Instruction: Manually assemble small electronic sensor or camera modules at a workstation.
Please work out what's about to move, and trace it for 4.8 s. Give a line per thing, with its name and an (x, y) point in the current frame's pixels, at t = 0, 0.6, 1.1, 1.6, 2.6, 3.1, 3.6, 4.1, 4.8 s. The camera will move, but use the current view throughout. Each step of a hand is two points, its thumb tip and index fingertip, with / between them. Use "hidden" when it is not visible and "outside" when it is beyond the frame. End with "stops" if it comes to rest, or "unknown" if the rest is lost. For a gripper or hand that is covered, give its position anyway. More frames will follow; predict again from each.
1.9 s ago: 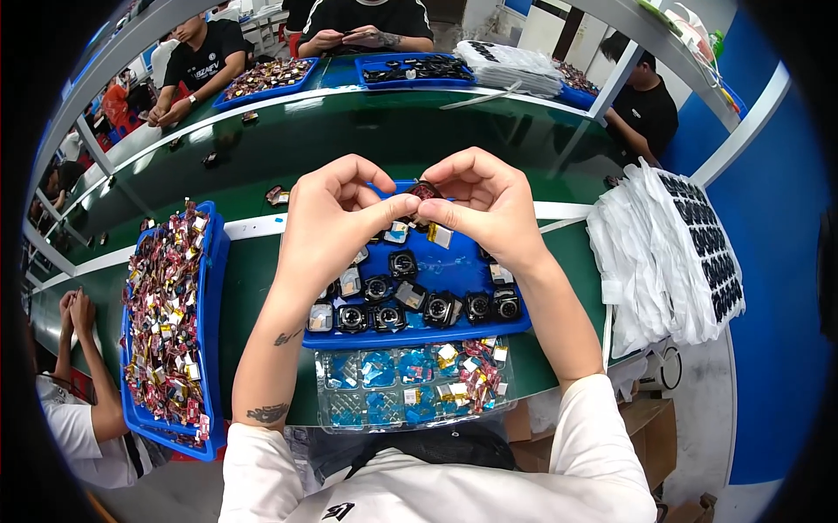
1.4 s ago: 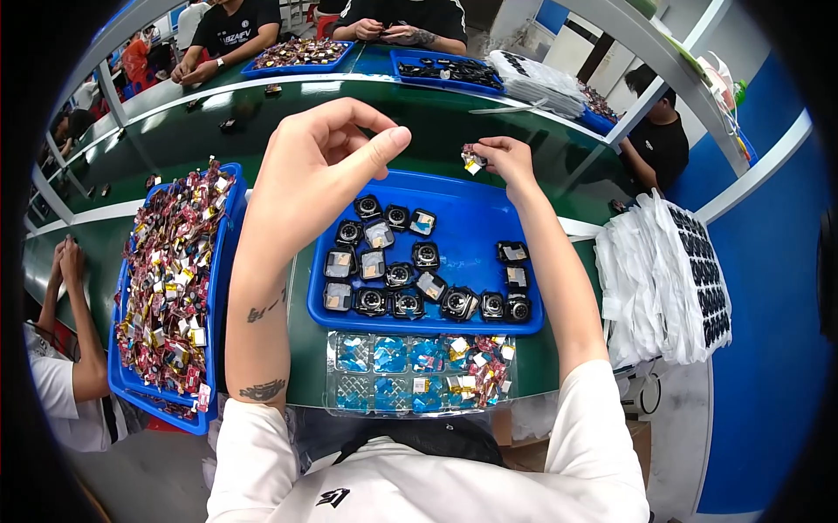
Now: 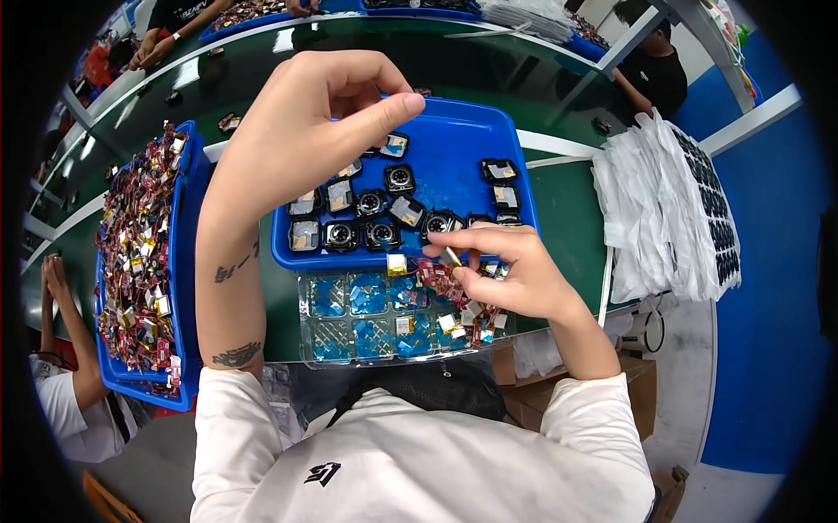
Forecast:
red circuit board with battery: (443, 271) (439, 114) (421, 70) (422, 86) (418, 76) (408, 90) (385, 94) (380, 83) (361, 76)
red circuit board with battery: (422, 271) (366, 230) stops
left hand: (419, 106)/(395, 111) (418, 103)/(409, 65) (404, 64)/(400, 65) (397, 82)/(396, 71) (413, 95)/(388, 87) (416, 94)/(403, 83) (414, 93)/(407, 83) (412, 88)/(412, 91) (409, 79)/(404, 82)
right hand: (463, 279)/(435, 239) (487, 71)/(455, 44) (459, 67)/(417, 56) (438, 81)/(421, 78) (462, 65)/(452, 31) (444, 76)/(429, 50) (430, 76)/(431, 74) (447, 85)/(434, 85) (445, 153)/(453, 149)

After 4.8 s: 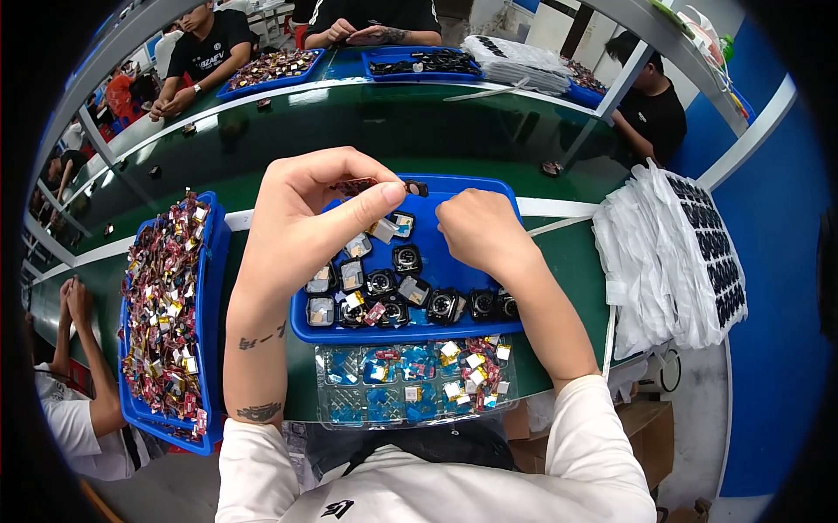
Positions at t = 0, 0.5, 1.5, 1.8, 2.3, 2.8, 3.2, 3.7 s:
red circuit board with battery: (360, 187) (361, 187) (358, 191) (356, 191) (373, 192) (410, 177) (415, 184) (420, 210)
black square camera housing: (445, 306) (445, 306) (411, 184) (408, 186) (416, 189) (430, 175) (430, 181) (425, 212)
left hand: (402, 191)/(399, 188) (396, 191)/(392, 192) (385, 187)/(385, 183) (384, 187)/(384, 181) (398, 188)/(395, 182) (399, 187)/(397, 175) (411, 190)/(372, 165) (416, 219)/(373, 217)
right hand: (448, 230)/(456, 226) (419, 297)/(419, 273) (408, 195)/(408, 167) (405, 193)/(405, 167) (419, 183)/(421, 171) (434, 169)/(430, 155) (427, 183)/(431, 166) (430, 216)/(430, 191)

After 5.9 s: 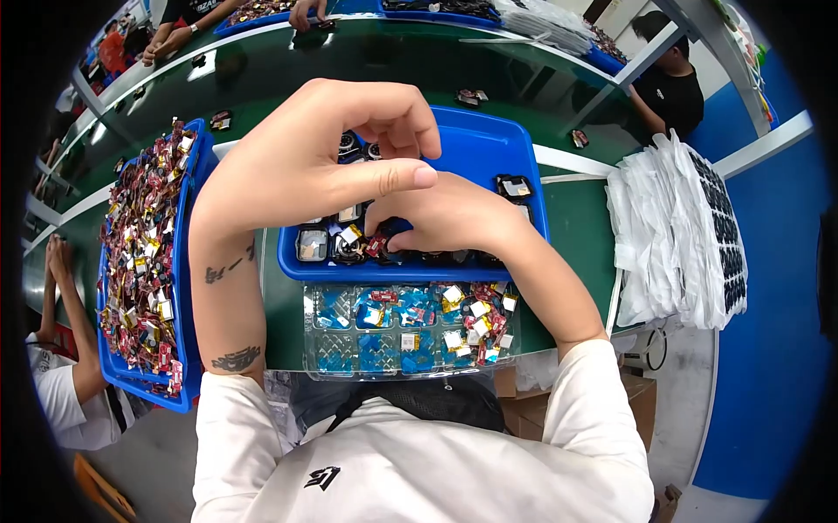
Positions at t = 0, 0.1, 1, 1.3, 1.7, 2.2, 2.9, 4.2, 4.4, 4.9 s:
red circuit board with battery: (375, 246) (379, 245) (433, 78) (445, 72) (464, 86) (437, 81) (430, 111) (396, 90) (394, 78) (389, 80)
black square camera housing: (442, 244) (442, 244) (442, 244) (442, 244) (442, 244) (442, 244) (442, 244) (442, 244) (442, 244) (426, 193)
left hand: (430, 183)/(411, 163) (434, 176)/(423, 153) (402, 91)/(391, 87) (416, 97)/(410, 58) (413, 125)/(416, 98) (418, 111)/(405, 100) (423, 127)/(446, 80) (439, 106)/(428, 114) (434, 101)/(425, 107) (430, 99)/(420, 102)
right hand: (405, 248)/(388, 233) (399, 250)/(384, 236) (439, 114)/(440, 102) (449, 110)/(450, 97) (475, 100)/(458, 100) (460, 110)/(435, 91) (464, 93)/(457, 81) (446, 117)/(464, 109) (451, 150)/(455, 146) (422, 225)/(450, 205)

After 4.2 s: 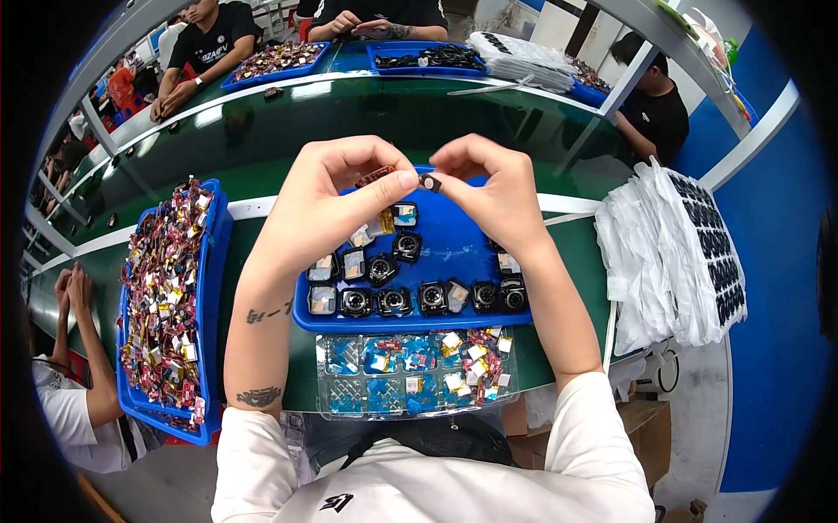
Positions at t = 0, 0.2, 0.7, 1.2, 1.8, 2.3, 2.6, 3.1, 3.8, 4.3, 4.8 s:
red circuit board with battery: (376, 175) (370, 172) (368, 174) (361, 168) (378, 175) (379, 182) (378, 182) (377, 178) (417, 161) (429, 163) (425, 159)
black square camera housing: (432, 297) (432, 297) (415, 253) (409, 161) (423, 165) (425, 176) (425, 177) (416, 174) (436, 157) (434, 161) (428, 159)
left hand: (416, 181)/(409, 187) (412, 176)/(406, 180) (408, 175)/(401, 177) (387, 158)/(383, 161) (394, 165)/(390, 166) (403, 171)/(400, 168) (400, 170)/(398, 168) (396, 167)/(393, 168) (403, 172)/(400, 157) (413, 171)/(404, 166) (412, 170)/(391, 171)
right hand: (428, 183)/(444, 173) (439, 208)/(443, 205) (417, 280)/(441, 259) (411, 185)/(421, 169) (426, 163)/(433, 155) (414, 177)/(405, 151) (413, 178)/(404, 151) (415, 173)/(399, 147) (446, 152)/(437, 137) (435, 169)/(430, 149) (431, 171)/(431, 150)

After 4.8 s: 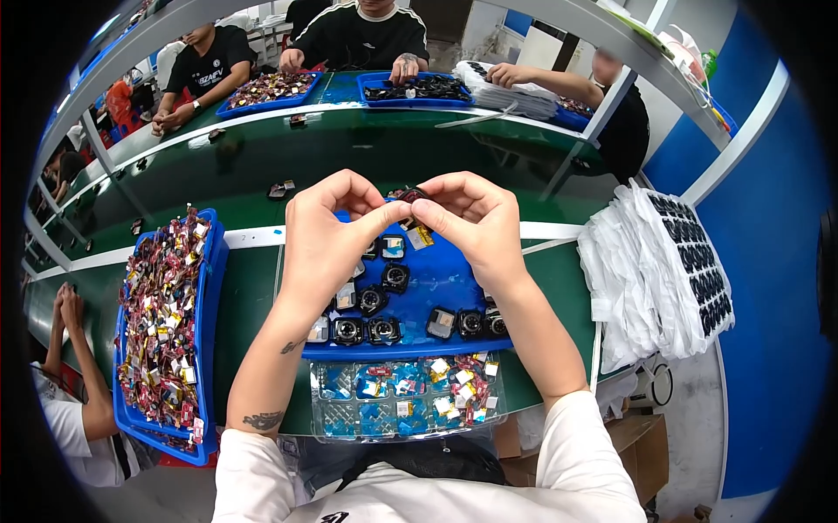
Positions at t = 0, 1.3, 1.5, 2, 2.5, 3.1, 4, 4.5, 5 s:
red circuit board with battery: (411, 197) (484, 218) stops
black square camera housing: (414, 199) (484, 219) stops
red circuit board with battery: (377, 377) (377, 377) (377, 377) (391, 321) (411, 245) (407, 219) (383, 221) (374, 219) (377, 229)
left hand: (400, 207)/(381, 208) (381, 171)/(369, 206) (373, 177)/(363, 192) (384, 191)/(374, 192) (408, 245)/(388, 233) (401, 223)/(402, 208) (414, 227)/(410, 228) (409, 226)/(405, 228) (411, 236)/(404, 235)
right hand: (417, 208)/(417, 188) (504, 180)/(508, 180) (399, 282)/(398, 273) (384, 365)/(379, 358) (430, 239)/(423, 221) (423, 240)/(433, 225) (442, 214)/(433, 187) (451, 216)/(444, 201) (448, 315)/(440, 302)

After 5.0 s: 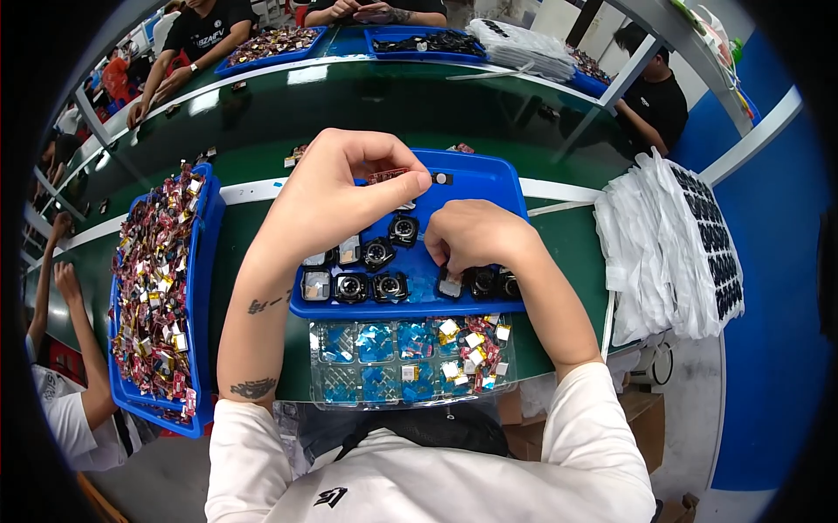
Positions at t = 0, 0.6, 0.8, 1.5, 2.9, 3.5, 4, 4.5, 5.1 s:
red circuit board with battery: (386, 175) (376, 167) (377, 166) (414, 156) (433, 146) (531, 152) (524, 160) (504, 181) (504, 181)
black square camera housing with gray film: (450, 284) (423, 168) (423, 166) (435, 153) (433, 147) (532, 151) (525, 159) (508, 181) (508, 181)
red circuit board with battery: (415, 345) (415, 345) (415, 345) (415, 345) (415, 345) (415, 345) (415, 345) (395, 333) (365, 314)
left hand: (425, 183)/(416, 183) (403, 165)/(391, 169) (402, 160)/(389, 163) (413, 156)/(406, 150) (416, 154)/(389, 147) (382, 113)/(372, 157) (399, 131)/(381, 150) (403, 117)/(381, 152) (405, 140)/(405, 137)
right hand: (458, 274)/(450, 259) (426, 173)/(415, 148) (423, 172)/(415, 148) (436, 153)/(433, 138) (435, 159)/(446, 143) (534, 147)/(539, 147) (490, 142)/(491, 135) (417, 355)/(417, 353) (386, 314)/(389, 305)

